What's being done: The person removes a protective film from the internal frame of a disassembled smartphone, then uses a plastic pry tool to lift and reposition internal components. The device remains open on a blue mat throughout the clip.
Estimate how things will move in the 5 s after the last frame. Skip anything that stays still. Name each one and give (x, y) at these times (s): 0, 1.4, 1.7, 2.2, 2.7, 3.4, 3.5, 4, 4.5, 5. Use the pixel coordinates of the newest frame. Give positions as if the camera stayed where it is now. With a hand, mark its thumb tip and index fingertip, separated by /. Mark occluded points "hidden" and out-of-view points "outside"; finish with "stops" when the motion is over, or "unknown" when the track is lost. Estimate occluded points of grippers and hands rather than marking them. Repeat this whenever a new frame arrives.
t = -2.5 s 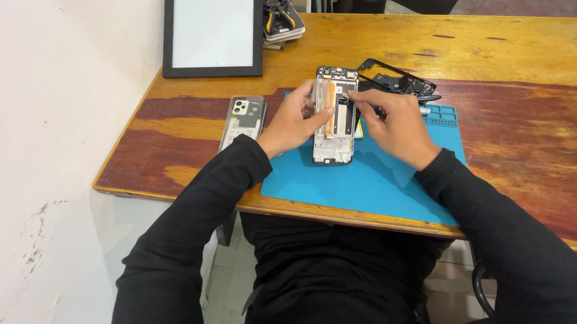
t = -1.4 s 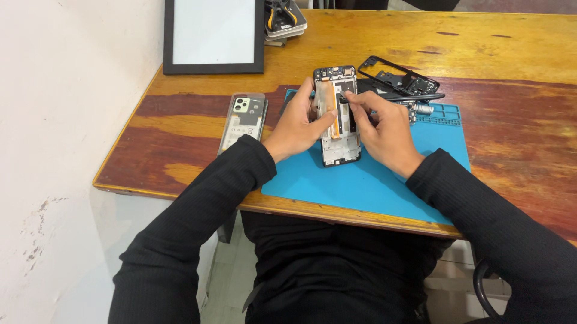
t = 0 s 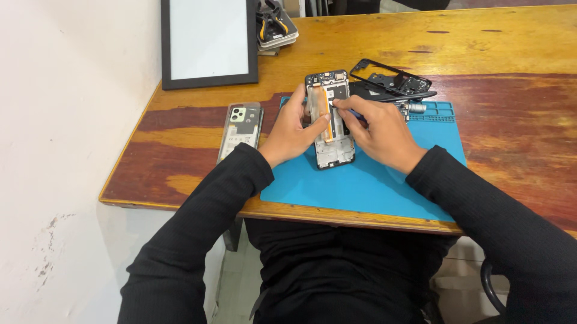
disassembled smartphone frame: (330, 120) (330, 118) (331, 118) (330, 119) (332, 135) (329, 176) (336, 175) (339, 177) stops
blue-handled pry tool: (355, 113) (354, 109) (359, 113) (354, 119) (382, 65) (392, 125) (403, 137) (411, 162) (403, 161) (402, 160)
left hand: (328, 118)/(326, 89) (330, 117)/(328, 90) (329, 117)/(327, 88) (328, 117)/(325, 87) (331, 131)/(333, 103) (349, 169)/(359, 144) (351, 168)/(366, 145) (353, 184)/(351, 158) (359, 167)/(350, 159) (362, 165)/(355, 155)
right hand: (343, 115)/(338, 105) (345, 110)/(339, 100) (346, 111)/(339, 101) (344, 119)/(336, 110) (380, 75)/(375, 86) (402, 124)/(389, 122) (413, 141)/(400, 143) (417, 165)/(403, 165) (408, 166)/(410, 166) (410, 166)/(387, 161)

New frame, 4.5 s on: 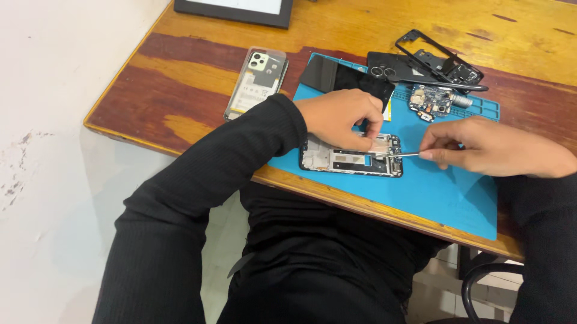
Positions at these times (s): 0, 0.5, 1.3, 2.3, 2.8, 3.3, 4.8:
blue-handled pry tool: (417, 155) (416, 154) (407, 151) (406, 152) (401, 152) (399, 151) (393, 151)
right hand: (420, 161)/(422, 161) (423, 162)/(400, 151) (416, 161)/(393, 149) (411, 161)/(392, 148) (406, 163)/(386, 149) (407, 162)/(382, 147) (402, 160)/(386, 147)

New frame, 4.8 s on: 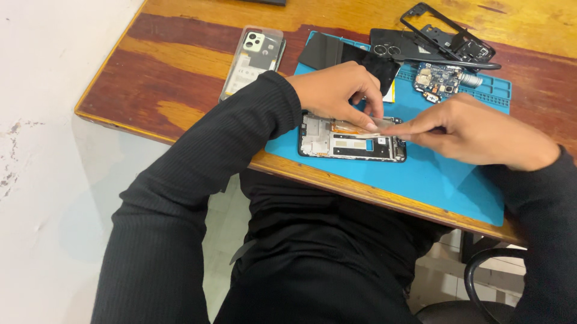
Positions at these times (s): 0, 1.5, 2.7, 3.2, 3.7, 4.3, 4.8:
right hand: (406, 144)/(389, 131) (407, 143)/(385, 133) (405, 145)/(380, 135) (392, 146)/(372, 133) (395, 143)/(378, 130) (392, 146)/(372, 131) (395, 147)/(374, 132)

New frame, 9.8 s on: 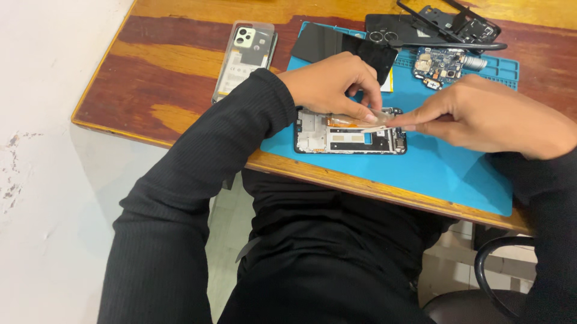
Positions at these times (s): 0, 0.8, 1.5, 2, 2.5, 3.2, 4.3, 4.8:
right hand: (413, 135)/(388, 122) (404, 134)/(385, 120) (411, 133)/(394, 119) (419, 129)/(395, 120) (410, 132)/(390, 118) (411, 133)/(392, 119) (399, 132)/(386, 121) (400, 119)/(416, 112)

